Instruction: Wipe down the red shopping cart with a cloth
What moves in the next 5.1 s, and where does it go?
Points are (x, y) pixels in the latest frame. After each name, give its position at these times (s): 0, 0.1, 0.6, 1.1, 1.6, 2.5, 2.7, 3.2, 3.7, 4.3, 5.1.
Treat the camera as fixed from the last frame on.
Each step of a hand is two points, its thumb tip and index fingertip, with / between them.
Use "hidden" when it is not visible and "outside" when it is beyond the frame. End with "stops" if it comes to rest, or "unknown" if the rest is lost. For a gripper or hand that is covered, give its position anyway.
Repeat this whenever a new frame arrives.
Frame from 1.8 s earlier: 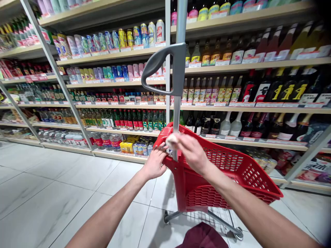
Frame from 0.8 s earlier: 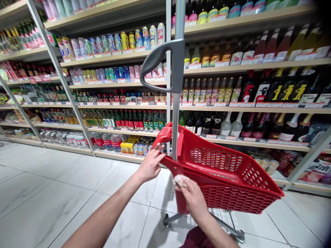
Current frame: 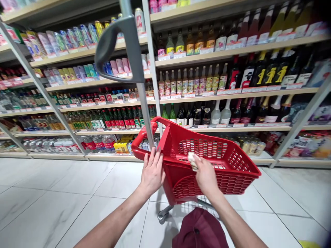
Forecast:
red shopping cart: (197, 164) (195, 164) (188, 160) (184, 159) (179, 157) (180, 158) (181, 160) (179, 166) (182, 164) (181, 166) (179, 168)
small white cloth: (193, 161) (179, 157) (180, 157) (200, 160) (226, 162) (206, 158) (219, 161) (217, 164) (186, 164) (187, 165) (118, 111)
left hand: (165, 169)/(167, 154) (169, 171)/(172, 155) (172, 173)/(175, 156) (177, 172)/(181, 158) (175, 171)/(175, 155) (176, 172)/(177, 156) (176, 174)/(177, 159) (179, 185)/(181, 166) (175, 184)/(177, 165) (158, 183)/(162, 166) (127, 168)/(131, 151)
right hand: (197, 166)/(189, 155) (193, 167)/(184, 155) (191, 167)/(183, 157) (204, 166)/(198, 159) (222, 166)/(217, 159) (214, 166)/(211, 158) (218, 168)/(214, 160) (219, 171)/(214, 163) (198, 172)/(192, 160) (187, 173)/(181, 161) (131, 134)/(117, 125)

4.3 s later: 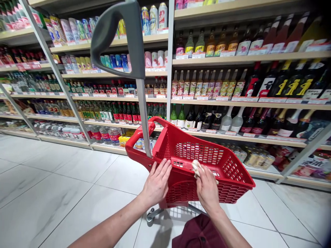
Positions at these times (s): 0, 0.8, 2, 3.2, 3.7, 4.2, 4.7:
red shopping cart: (192, 169) (192, 170) (195, 174) (210, 170) (208, 182) (200, 184) (185, 175)
small white cloth: (197, 168) (143, 105) (147, 123) (170, 171) (170, 201) (166, 184) (182, 175)
left hand: (167, 182)/(173, 166) (138, 163)/(143, 146) (140, 167)/(147, 151) (143, 166)/(151, 148) (133, 174)/(143, 157) (148, 188)/(159, 168) (161, 186)/(168, 167)
right hand: (196, 177)/(192, 164) (151, 130)/(140, 119) (154, 135)/(144, 129) (169, 181)/(161, 178) (170, 199)/(162, 195) (175, 191)/(165, 182) (198, 183)/(189, 172)

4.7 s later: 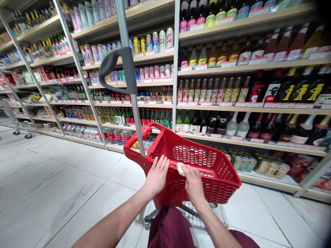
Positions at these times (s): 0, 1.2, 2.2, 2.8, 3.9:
red shopping cart: (184, 169) (162, 165) (159, 167) stops
small white cloth: (181, 169) (200, 165) (174, 165) (188, 163) (178, 165)
left hand: (164, 176)/(169, 161) (168, 183)/(171, 167) (164, 187)/(169, 168) (165, 190)/(170, 171) (150, 183)/(153, 164)
right hand: (195, 177)/(188, 167) (200, 171)/(194, 163) (183, 172)/(178, 165) (186, 170)/(180, 163) (180, 170)/(175, 165)

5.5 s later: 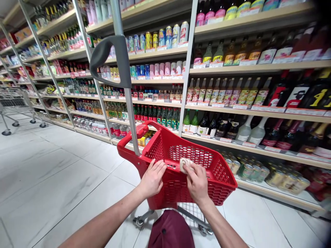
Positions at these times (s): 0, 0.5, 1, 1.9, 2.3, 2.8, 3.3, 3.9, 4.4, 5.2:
red shopping cart: (180, 170) (186, 170) (192, 171) (189, 170) (190, 170) (188, 172) (189, 171) (191, 171) (187, 168) (186, 167)
small white cloth: (185, 165) (190, 175) (197, 170) (181, 163) (150, 110) (149, 133) (155, 159) (181, 161) (179, 163) (211, 170)
right hand: (188, 177)/(180, 171) (204, 187)/(197, 176) (204, 183)/(198, 171) (180, 170)/(174, 159) (151, 131)/(144, 121) (154, 142)/(148, 138) (159, 171)/(154, 166) (179, 167)/(175, 160) (191, 174)/(185, 165) (221, 181)/(214, 171)

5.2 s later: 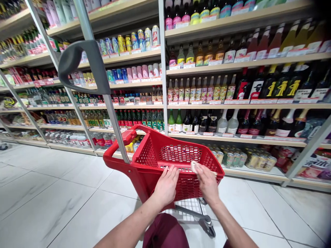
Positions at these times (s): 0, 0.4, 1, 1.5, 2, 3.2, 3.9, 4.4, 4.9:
red shopping cart: (171, 169) (170, 169) (170, 169) (170, 169) (171, 175) (166, 175) (170, 171) (170, 170) (169, 177)
small white cloth: (195, 167) (201, 166) (208, 193) (184, 174) (170, 195) (130, 159) (209, 168) (190, 168) (142, 167)
left hand: (176, 188)/(180, 171) (174, 190)/(179, 172) (173, 189)/(179, 171) (161, 188)/(166, 170) (142, 191)/(150, 174) (117, 183)/(122, 166) (161, 186)/(166, 169) (164, 190)/(170, 170) (116, 174)/(116, 156)
right hand: (204, 176)/(197, 168) (203, 179)/(197, 172) (210, 192)/(206, 188) (189, 189)/(184, 185) (174, 191)/(168, 191) (135, 170)/(130, 166) (206, 176)/(199, 168) (202, 179)/(195, 169) (152, 168)/(142, 163)

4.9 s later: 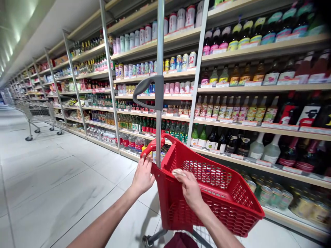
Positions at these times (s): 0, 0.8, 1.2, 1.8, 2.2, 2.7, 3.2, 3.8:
red shopping cart: (201, 189) (203, 191) (205, 189) (206, 187) stops
small white cloth: (177, 173) (164, 164) (187, 177) (205, 182) (223, 189) (252, 202) (257, 217) (226, 201)
left hand: (151, 173)/(153, 157) (152, 180)/(158, 162) (155, 179)/(160, 162) (191, 199)/(196, 182) (196, 201)/(199, 183) stops
right hand: (186, 176)/(177, 168) (165, 167)/(158, 163) (195, 190)/(185, 176) (216, 198)/(212, 184) (235, 207)/(230, 193) (246, 214)/(240, 200) (260, 234)/(253, 223) (232, 219)/(224, 208)

